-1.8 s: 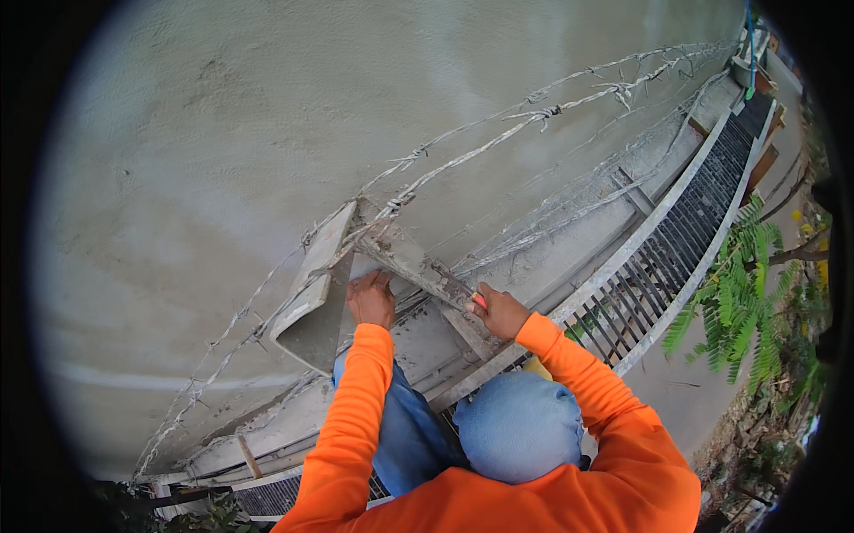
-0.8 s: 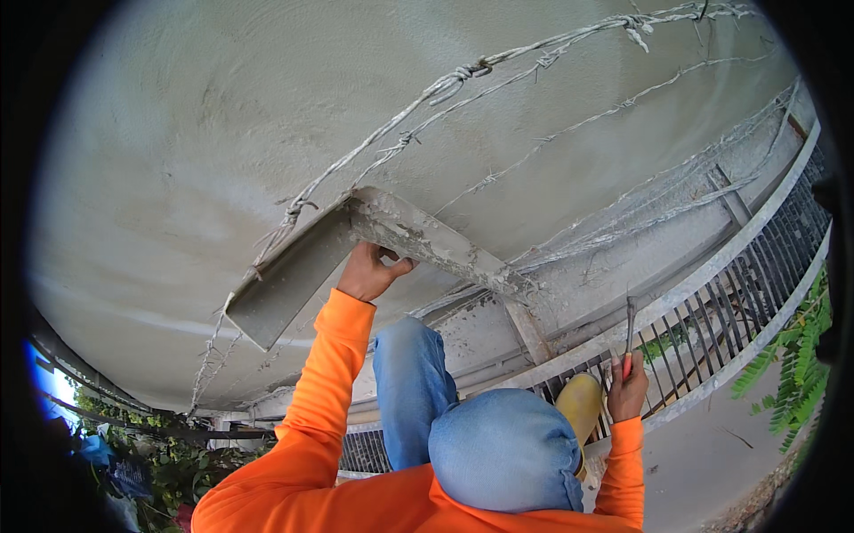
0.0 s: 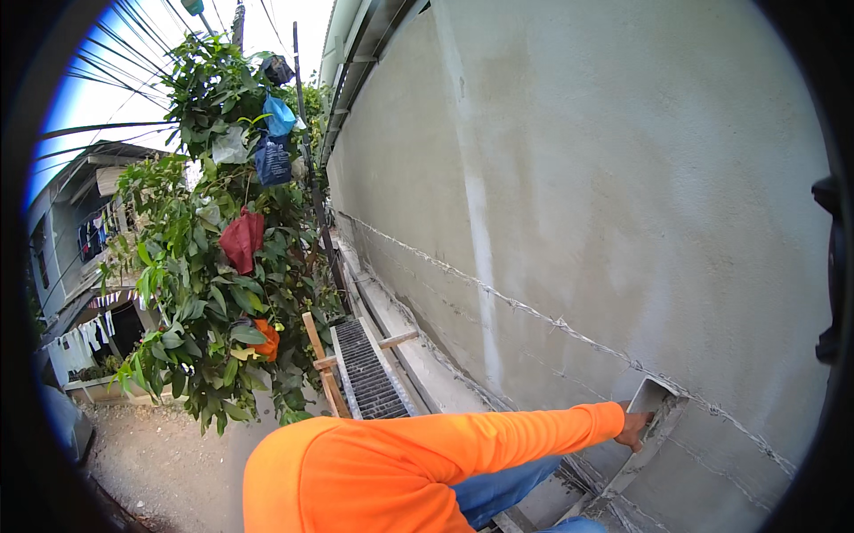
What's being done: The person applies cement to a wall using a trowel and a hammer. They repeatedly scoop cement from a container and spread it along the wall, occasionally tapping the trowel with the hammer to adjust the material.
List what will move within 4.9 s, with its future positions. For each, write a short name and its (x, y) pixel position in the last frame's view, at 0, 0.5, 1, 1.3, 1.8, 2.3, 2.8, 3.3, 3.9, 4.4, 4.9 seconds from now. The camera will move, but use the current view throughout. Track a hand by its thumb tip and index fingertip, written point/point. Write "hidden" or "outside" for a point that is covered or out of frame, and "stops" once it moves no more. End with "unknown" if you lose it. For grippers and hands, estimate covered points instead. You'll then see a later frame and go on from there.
short thin tie wire: hidden hidden hidden hidden outside (615, 532) (617, 451) (600, 456) (625, 441) (646, 451) (641, 448)

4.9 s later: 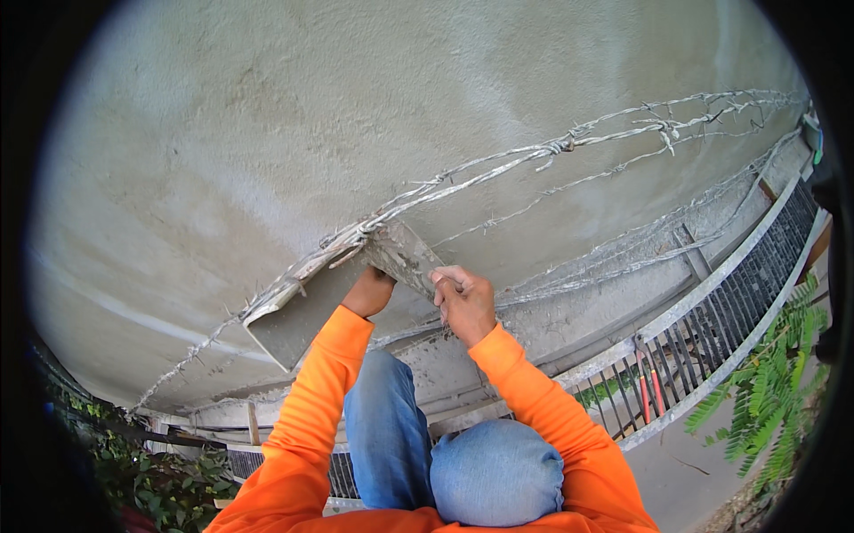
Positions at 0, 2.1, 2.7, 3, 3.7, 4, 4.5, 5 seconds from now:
short thin tie wire: (431, 276) (418, 277) (413, 271) (420, 261) (420, 258) (419, 257) (424, 235) (427, 251)
left hand: (399, 270)/(400, 249) (390, 234)/(402, 236) (390, 234)/(404, 237) (397, 234)/(410, 234) (402, 245)/(408, 222) (394, 228)/(413, 230) (395, 227)/(411, 227) (408, 292)/(426, 242)
right hand: (436, 278)/(429, 277) (425, 282)/(424, 273) (418, 266)/(423, 263) (422, 258)/(437, 255) (422, 264)/(440, 252) (425, 262)/(443, 252) (456, 225)/(435, 250) (434, 256)/(429, 257)

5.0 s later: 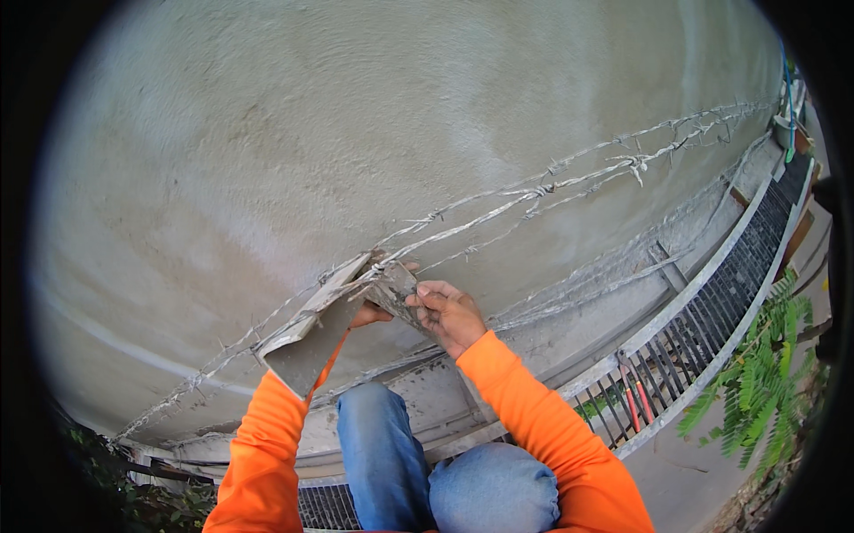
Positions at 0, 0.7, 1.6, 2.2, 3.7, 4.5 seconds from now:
red-handled pincers: (632, 386) (632, 386) (632, 386) (612, 361) (439, 316) (469, 304)
left hand: (397, 324)/(413, 276) (402, 318)/(415, 274) (408, 318)/(411, 270) (409, 316)/(414, 263) (399, 325)/(399, 270) (400, 290)/(403, 284)
right hand: (422, 289)/(417, 289) (424, 283)/(420, 291) (570, 358)/(585, 338) (607, 379)/(613, 373) (456, 331)/(473, 323) (482, 308)/(495, 300)

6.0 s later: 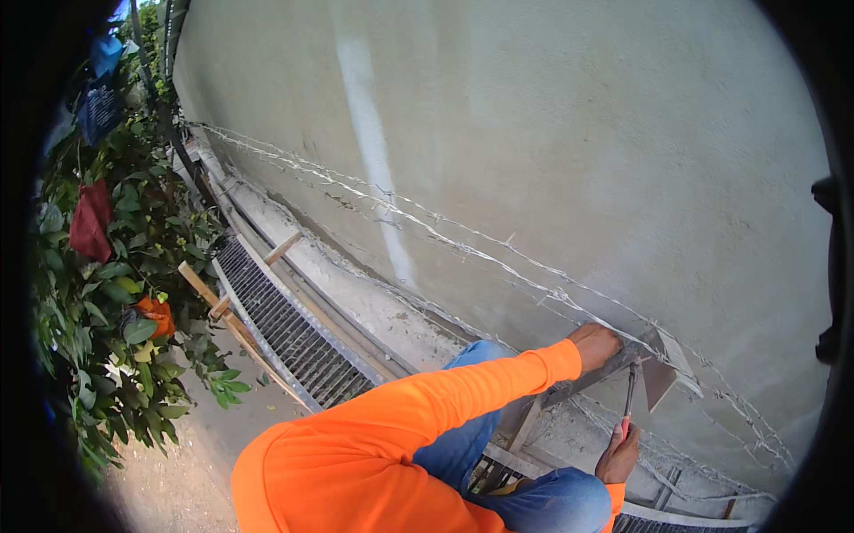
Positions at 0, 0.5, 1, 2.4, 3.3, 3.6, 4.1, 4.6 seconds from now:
red-handled pincers: (628, 404) (628, 389) (631, 405) (611, 436) (578, 457) (579, 508) (564, 514) hidden
loose barbed wire strand: (566, 380) (566, 380) (566, 380) (566, 380) (566, 380) (549, 373) (532, 363) (538, 363)
left hand: (601, 353)/(611, 348) (612, 352)/(612, 350) (614, 354)/(615, 353) (602, 351)/(610, 346) (583, 344)/(591, 337) (541, 378)/(552, 370) (533, 365)/(534, 363) (548, 374)/(551, 368)
right hand: (621, 427)/(626, 426) (595, 388)/(587, 386) (616, 426)/(629, 424) (603, 429)/(615, 428) (574, 469)/(567, 467) (563, 511)/(564, 511) (547, 518)/(549, 518) (569, 406)/(573, 404)

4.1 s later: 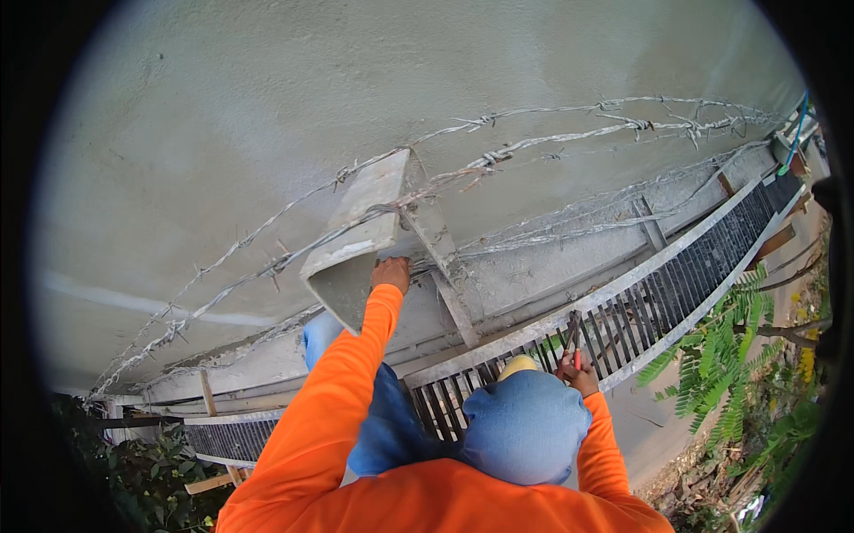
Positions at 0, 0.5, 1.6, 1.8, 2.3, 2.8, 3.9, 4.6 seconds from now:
red-handled pincers: (575, 342) hidden (519, 322) (492, 304) (477, 302) (494, 312) (487, 297) (470, 283)
loose barbed wire strand: (399, 269) (405, 262) (395, 267) (390, 273) (402, 268) (411, 270) (406, 269) (377, 277)
left hand: (403, 267)/(405, 264) (424, 260)/(423, 251) (413, 272)/(411, 260) (412, 269)/(407, 258) (411, 267)/(409, 260) (419, 278)/(412, 261) (465, 329)/(474, 297) (399, 279)/(396, 264)
right hand: (565, 361)/(567, 358) (458, 272)/(460, 267) (516, 339)/(519, 334) (488, 323)/(490, 320) (473, 305)/(469, 303) (486, 337)/(482, 328) (481, 320)/(483, 307) (465, 297)/(469, 295)

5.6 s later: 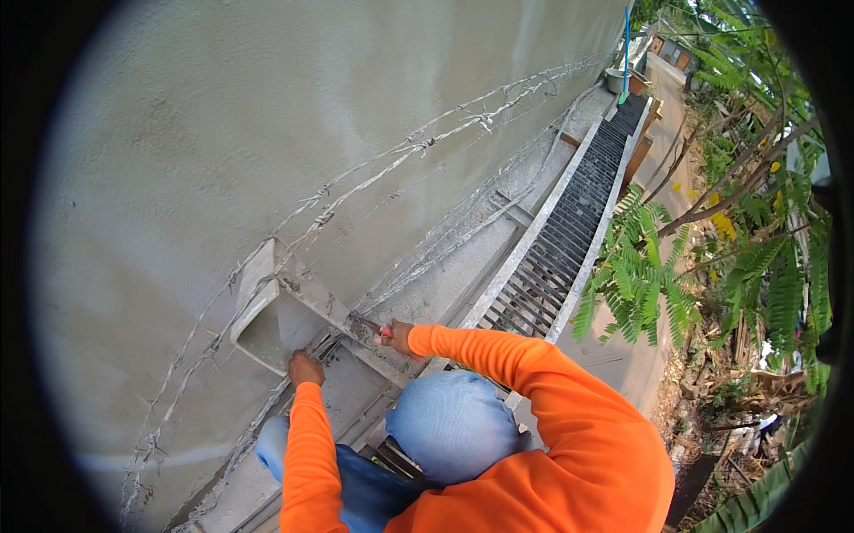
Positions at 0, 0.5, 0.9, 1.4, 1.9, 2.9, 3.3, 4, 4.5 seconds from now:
red-handled pincers: (376, 328) (365, 297) (475, 341) (509, 354) (510, 337) (528, 301) (537, 265) (510, 298) (505, 296)
loose barbed wire strand: (307, 357) (306, 355) (311, 348) (281, 342) (295, 333) (302, 331) (301, 332) (302, 354) (284, 341)
left hand: (314, 360)/(311, 347) (319, 353)/(310, 344) (321, 347)/(308, 340) (295, 339)/(289, 336) (323, 337)/(295, 329) (318, 328)/(299, 318) (316, 332)/(293, 325) (317, 343)/(303, 330) (302, 333)/(287, 325)
right hand: (373, 339)/(388, 328) (375, 306)/(386, 301) (471, 355)/(477, 356) (502, 367)/(504, 371) (504, 350)/(510, 344) (525, 313)/(526, 305) (534, 282)/(539, 278) (509, 322)/(516, 307) (505, 320)/(509, 309)

